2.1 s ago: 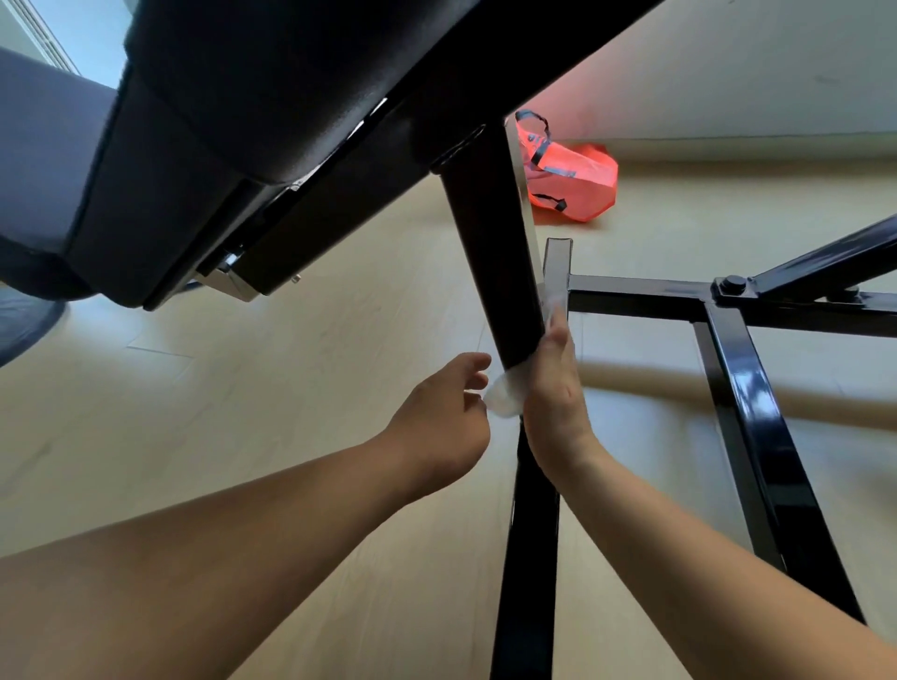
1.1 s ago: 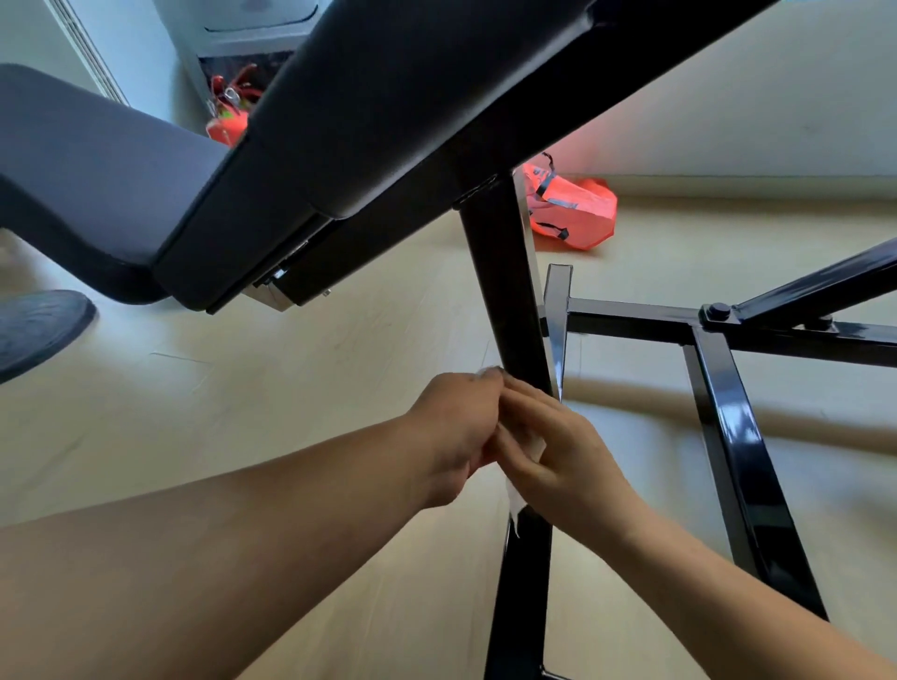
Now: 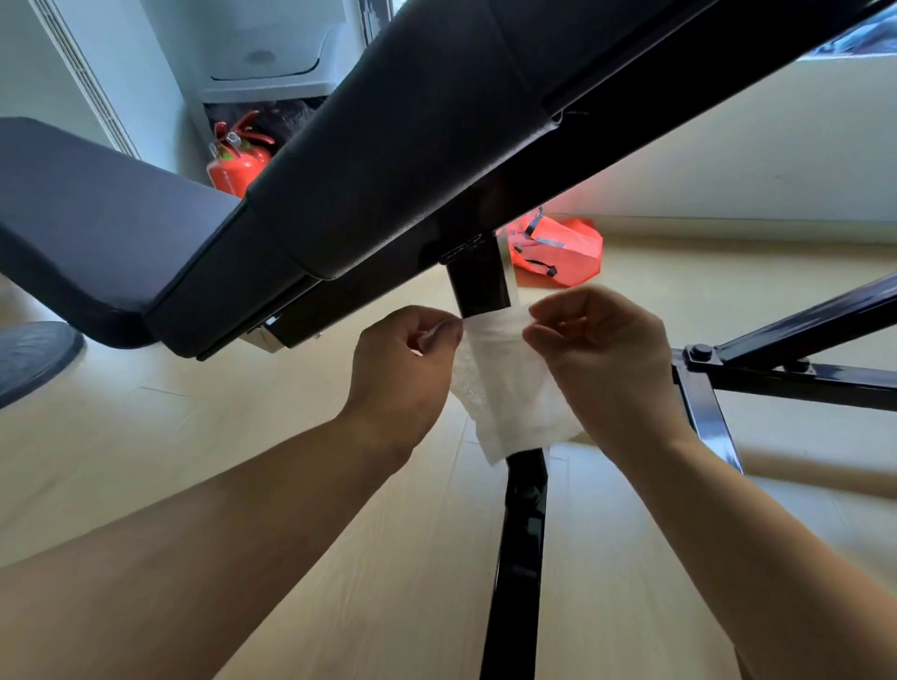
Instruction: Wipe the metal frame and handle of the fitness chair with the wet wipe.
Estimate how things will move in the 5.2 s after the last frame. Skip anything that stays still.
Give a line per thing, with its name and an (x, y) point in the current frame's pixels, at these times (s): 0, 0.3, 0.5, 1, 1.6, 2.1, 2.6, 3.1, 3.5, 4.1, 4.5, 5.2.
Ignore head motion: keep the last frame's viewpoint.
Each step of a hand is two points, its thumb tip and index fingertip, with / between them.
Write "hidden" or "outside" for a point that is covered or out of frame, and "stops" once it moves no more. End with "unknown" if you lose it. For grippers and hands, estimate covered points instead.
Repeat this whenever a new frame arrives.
white wet wipe: (507, 381) (482, 349) (491, 331) (444, 311) (447, 388) (493, 468) (489, 474) (492, 440) (483, 420) (487, 456) (498, 423) (480, 602)
left hand: (457, 320)/(462, 321) (437, 293)/(428, 294) (458, 301)/(459, 287) (546, 295)/(465, 258) (563, 376)/(483, 336) (579, 449)/(498, 410) (566, 438)/(480, 435) (572, 359)/(483, 381) (596, 361)/(484, 345) (567, 430)/(474, 409) (603, 411)/(527, 380) (468, 578)/(487, 599)
right hand: (526, 334)/(532, 318) (512, 304)/(510, 288) (510, 284)/(513, 277) (551, 256)/(535, 269) (594, 379)/(562, 393) (605, 398)/(568, 423) (633, 414)/(586, 447) (640, 408)/(574, 454) (636, 415)/(572, 452) (625, 420)/(569, 470) (619, 403)/(565, 445) (516, 537)/(531, 489)

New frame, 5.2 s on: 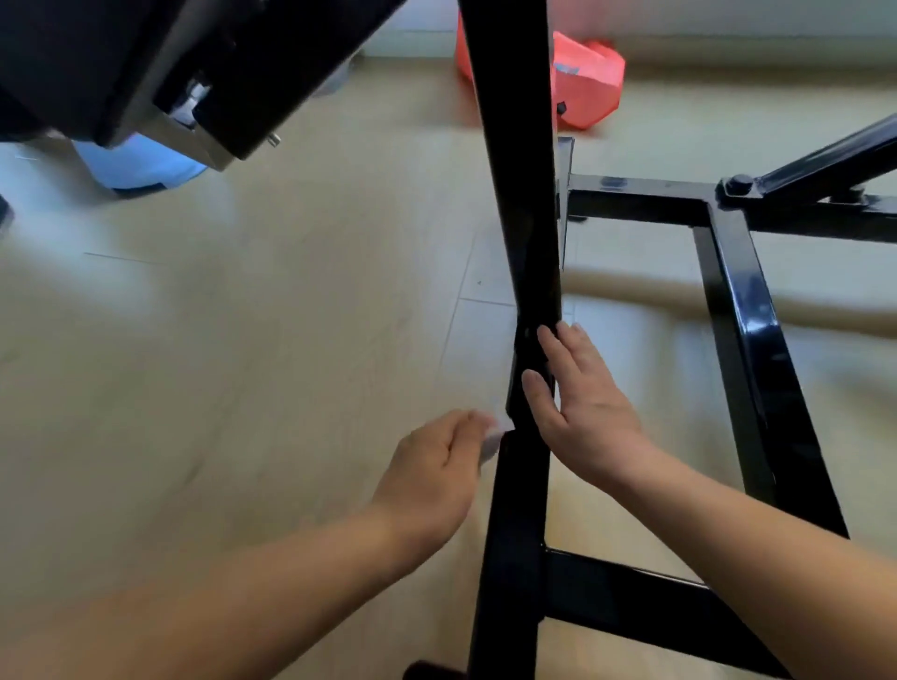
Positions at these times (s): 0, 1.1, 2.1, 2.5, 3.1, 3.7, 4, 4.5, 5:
white wet wipe: (493, 435) (520, 417) (495, 501) outside outside outside (499, 505) (305, 622) (17, 331)
left hand: (480, 412)/(500, 433) (537, 434)/(508, 372) (505, 521)/(488, 469) (356, 645)/(391, 617) outside/(420, 667) outside/(465, 666) (484, 512)/(490, 474) (345, 521)/(361, 556) (12, 275)/(43, 273)
right hand: (528, 376)/(543, 330) (536, 369)/(542, 333) (505, 463)/(522, 402) (474, 527)/(472, 504) (482, 516)/(480, 464) (515, 445)/(523, 424) (515, 436)/(518, 411) (369, 408)/(387, 395) outside

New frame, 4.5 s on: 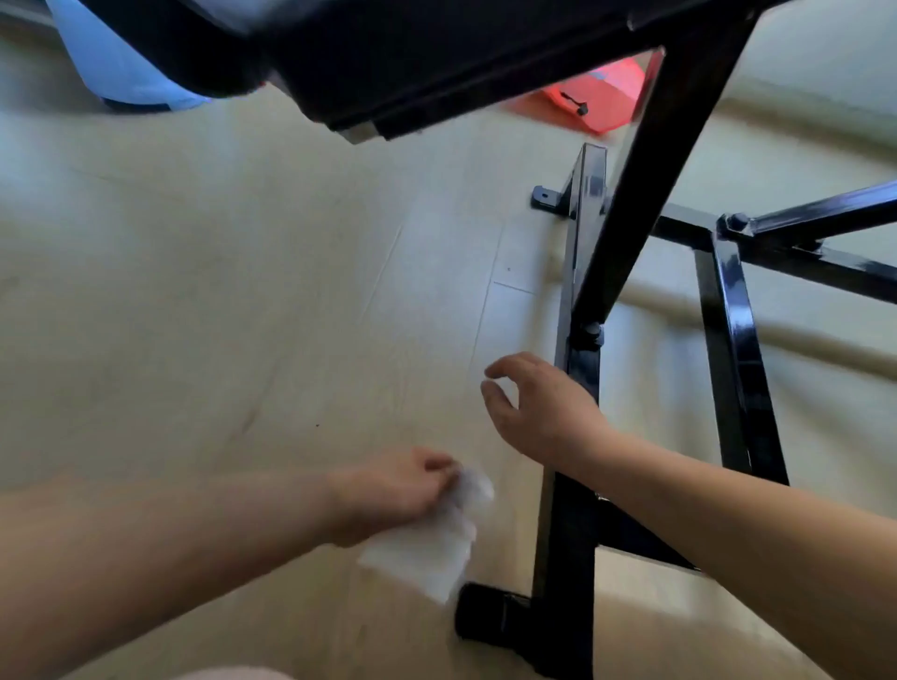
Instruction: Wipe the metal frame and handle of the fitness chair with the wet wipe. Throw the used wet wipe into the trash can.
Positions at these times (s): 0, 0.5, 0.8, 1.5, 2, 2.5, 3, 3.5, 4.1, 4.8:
white wet wipe: (432, 544) (225, 287) (90, 79) outside outside hidden hidden outside outside hidden
left hand: (460, 469)/(470, 496) (213, 232)/(248, 236) outside outside outside unknown
right hand: (483, 381)/(484, 370) (231, 248)/(257, 286) outside outside outside unknown

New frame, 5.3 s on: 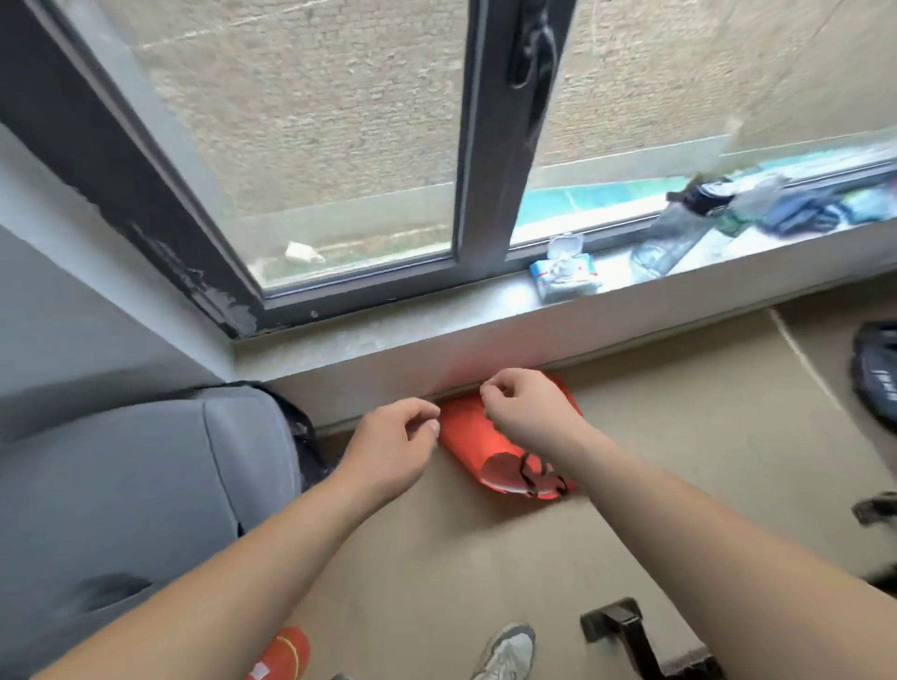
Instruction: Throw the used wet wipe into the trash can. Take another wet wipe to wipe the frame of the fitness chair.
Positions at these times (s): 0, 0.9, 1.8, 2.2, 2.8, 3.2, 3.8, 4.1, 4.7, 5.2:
white wet wipe: hidden hidden (570, 252) (566, 235) (652, 270) (868, 352) outside outside outside outside
left hand: (433, 425)/(443, 418) (565, 257)/(554, 253) (559, 230)/(561, 234) (556, 204)/(558, 208) (658, 243)/(657, 248) outside/(885, 342) outside outside outside outside
right hand: (491, 391)/(486, 410) (613, 280)/(609, 273) (552, 276)/(570, 264) (552, 279)/(569, 263) (661, 282)/(644, 270) (894, 335)/(860, 360) outside outside outside outside

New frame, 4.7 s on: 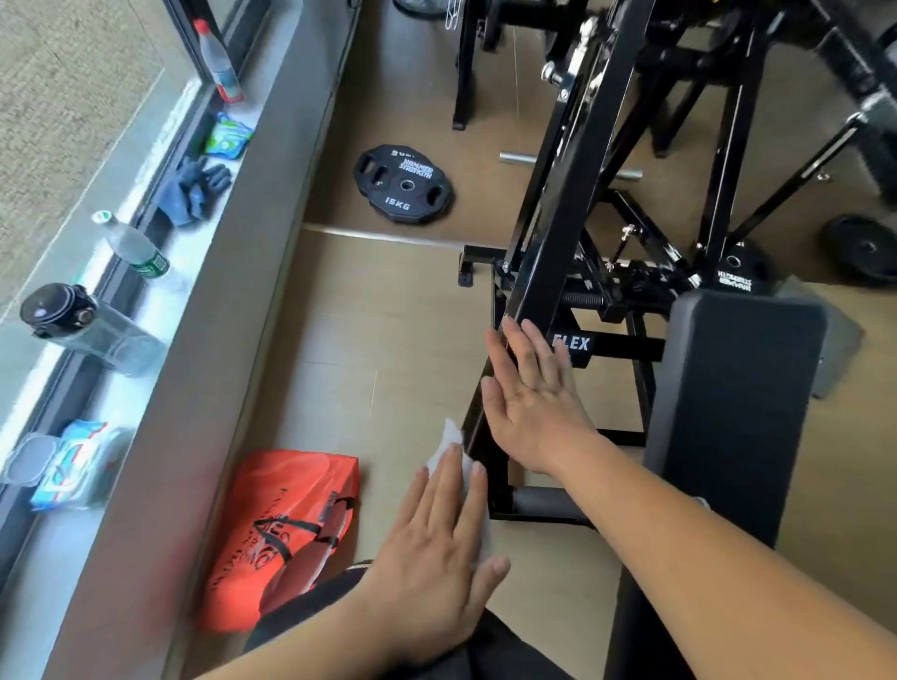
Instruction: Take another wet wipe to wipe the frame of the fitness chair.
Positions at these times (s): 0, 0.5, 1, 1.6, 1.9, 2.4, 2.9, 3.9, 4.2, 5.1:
white wet wipe: (451, 456) (474, 436) (404, 504) (418, 502) (415, 490) (510, 459) (493, 504) (597, 511) (627, 513) (589, 509)
left hand: (495, 548)/(470, 469) (494, 498)/(480, 422) (492, 542)/(453, 474) (535, 471)/(472, 411) (507, 473)/(483, 460) (499, 417)/(479, 430) (494, 466)/(470, 455) (728, 522)/(707, 499) (606, 487)/(576, 503) (580, 525)/(549, 472)
right hand: (491, 376)/(495, 326) (486, 375)/(493, 324) (484, 382)/(496, 327) (480, 384)/(492, 327) (480, 385)/(492, 326) (491, 389)/(486, 332) (487, 388)/(485, 332) (739, 456)/(695, 463) (693, 469)/(652, 474) (620, 483)/(611, 496)

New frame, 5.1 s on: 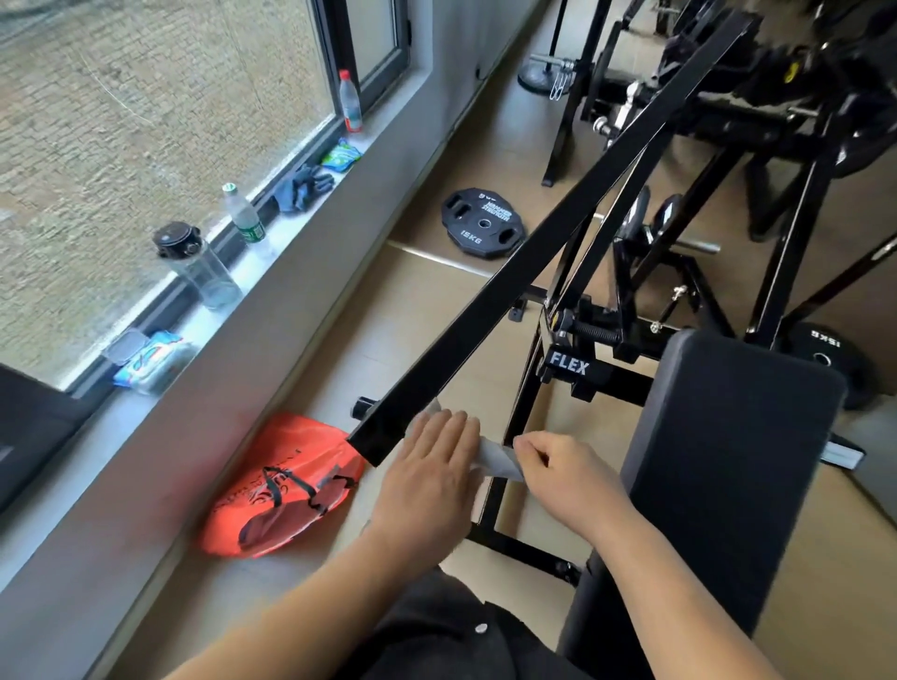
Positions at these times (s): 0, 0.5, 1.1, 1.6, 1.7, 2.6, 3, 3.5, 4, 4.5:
white wet wipe: (491, 457) (496, 454) (433, 409) (389, 400) (380, 399) (411, 346) (497, 273) (587, 169) hidden hidden
left hand: (477, 466)/(468, 420) (470, 431)/(487, 393) (411, 388)/(399, 399) (334, 370)/(337, 372) (320, 379)/(324, 382) (372, 348)/(380, 336) (460, 287)/(466, 275) (541, 202)/(540, 191) (529, 208)/(530, 196) (477, 250)/(481, 236)
right hand: (521, 437)/(518, 457) (509, 430)/(501, 440) (448, 360)/(444, 368) (376, 391)/(389, 400) (367, 389)/(390, 408) (415, 328)/(442, 296) (503, 269)/(528, 239) (580, 174)/(608, 148) (596, 161)/(628, 129) (533, 221)/(565, 190)

